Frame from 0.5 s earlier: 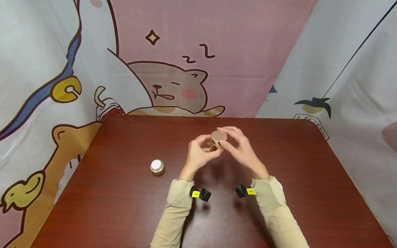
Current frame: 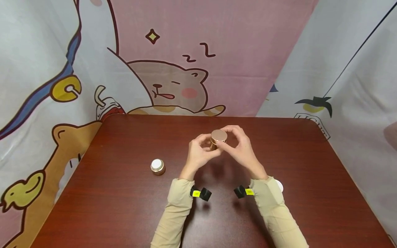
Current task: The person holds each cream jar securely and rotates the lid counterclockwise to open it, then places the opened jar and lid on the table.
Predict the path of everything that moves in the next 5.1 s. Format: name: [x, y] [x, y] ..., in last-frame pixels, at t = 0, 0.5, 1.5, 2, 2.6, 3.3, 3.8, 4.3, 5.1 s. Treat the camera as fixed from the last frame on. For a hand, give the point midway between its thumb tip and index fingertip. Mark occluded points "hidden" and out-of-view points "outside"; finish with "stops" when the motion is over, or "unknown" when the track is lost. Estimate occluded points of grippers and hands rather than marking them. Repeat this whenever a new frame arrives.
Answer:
gold cream jar with white top: [215, 144] [214, 144] [214, 144] [214, 144] [214, 145] [214, 141] [212, 141] [208, 142] [198, 142]
rose-gold jar lid with white inside: [219, 136] [219, 136] [218, 136] [219, 136] [219, 137] [225, 134] [232, 135] [239, 140] [247, 146]
left hand: [223, 144] [223, 144] [222, 144] [223, 144] [223, 145] [221, 144] [218, 144] [213, 145] [203, 145]
right hand: [224, 137] [223, 137] [222, 137] [221, 137] [222, 137] [228, 134] [235, 135] [242, 141] [251, 148]

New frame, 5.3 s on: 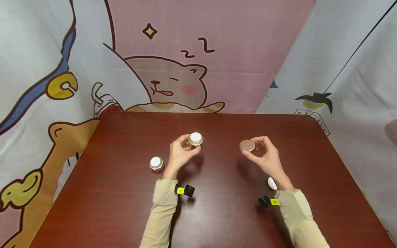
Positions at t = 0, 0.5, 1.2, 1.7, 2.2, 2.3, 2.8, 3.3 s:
gold cream jar with white top: [195, 141] [194, 142] [191, 145] [189, 147] [188, 150] [188, 151] [187, 153] [187, 154]
rose-gold jar lid with white inside: [247, 146] [251, 150] [253, 155] [252, 161] [249, 164] [248, 165] [248, 167] [247, 168]
left hand: [201, 143] [199, 146] [196, 148] [194, 149] [193, 153] [193, 154] stops
right hand: [252, 147] [255, 150] [257, 157] [252, 161] [250, 164] [249, 165] [249, 167] [248, 169]

